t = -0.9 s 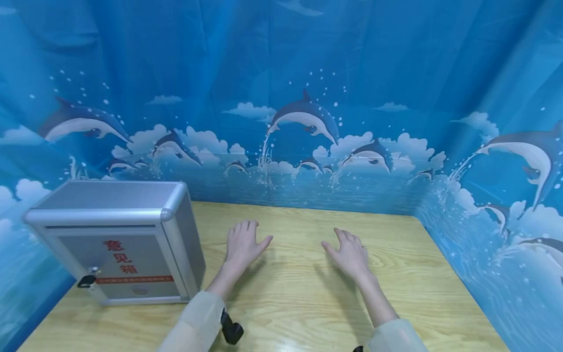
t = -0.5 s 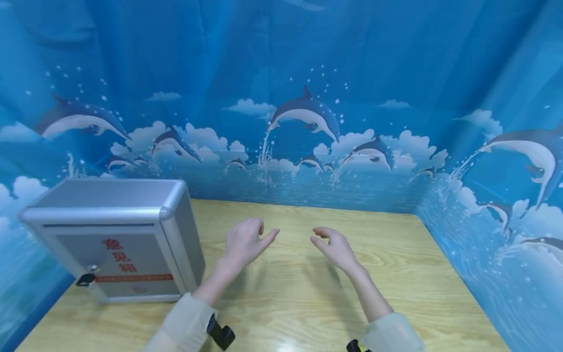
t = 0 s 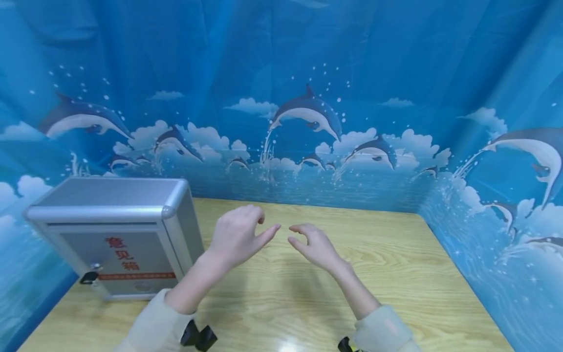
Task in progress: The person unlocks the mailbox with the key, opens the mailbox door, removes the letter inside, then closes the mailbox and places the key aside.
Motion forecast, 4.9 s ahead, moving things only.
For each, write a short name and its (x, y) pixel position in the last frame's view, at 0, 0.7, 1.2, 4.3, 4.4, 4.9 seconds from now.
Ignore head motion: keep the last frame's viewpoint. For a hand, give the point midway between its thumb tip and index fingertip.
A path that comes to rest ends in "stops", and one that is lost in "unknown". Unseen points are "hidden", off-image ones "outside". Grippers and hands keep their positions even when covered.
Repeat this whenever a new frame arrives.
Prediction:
key with black head: (89, 278) (89, 278) (89, 278) (91, 278) (91, 278) (98, 270)
left hand: (268, 227) (196, 196) (119, 162) (96, 233) (93, 231) (99, 222)
right hand: (288, 234) (249, 248) (235, 240) (177, 232) (177, 233) (179, 224)

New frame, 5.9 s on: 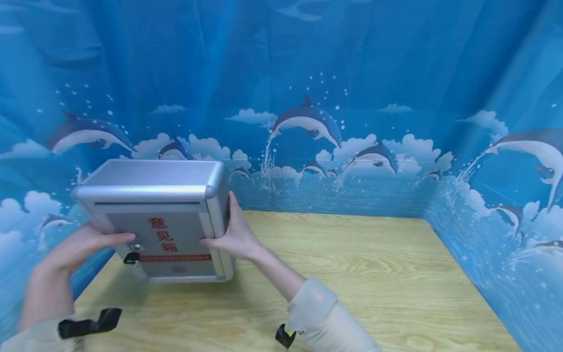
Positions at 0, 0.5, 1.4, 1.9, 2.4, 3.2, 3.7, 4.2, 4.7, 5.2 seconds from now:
silver metal mailbox: (162, 222) (181, 218) (224, 209) (244, 206) (267, 205) (298, 205) (313, 210) (323, 213) (326, 216) (325, 217)
key with black head: (132, 257) (152, 251) (195, 238) (214, 234) (238, 231) (268, 230) (283, 233) (293, 236) (298, 238) (297, 238)
left hand: (133, 214) (152, 210) (193, 202) (213, 200) (238, 199) (268, 199) (282, 202) (291, 206) stops
right hand: (209, 214) (226, 210) (266, 202) (284, 200) (306, 201) (335, 203) (348, 209) (355, 213) stops

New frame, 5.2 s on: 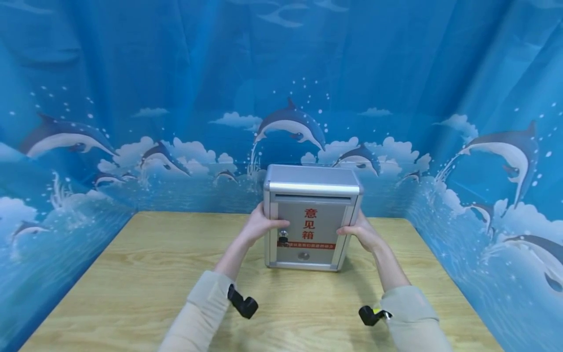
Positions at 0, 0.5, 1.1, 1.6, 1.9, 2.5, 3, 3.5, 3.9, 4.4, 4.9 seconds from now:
left hand: (278, 211) (280, 211) (275, 206) (267, 182) (270, 176) (291, 186) stops
right hand: (341, 215) (342, 215) (343, 219) (344, 229) (350, 234) (329, 247) (297, 246) (285, 246) (284, 244) (285, 244) (283, 237)

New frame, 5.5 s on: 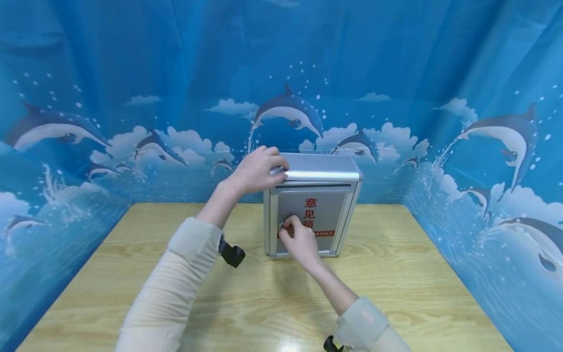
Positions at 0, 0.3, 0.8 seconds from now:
key with black head: (286, 229) (288, 231) (294, 247)
right hand: (283, 229) (283, 233) (292, 250)

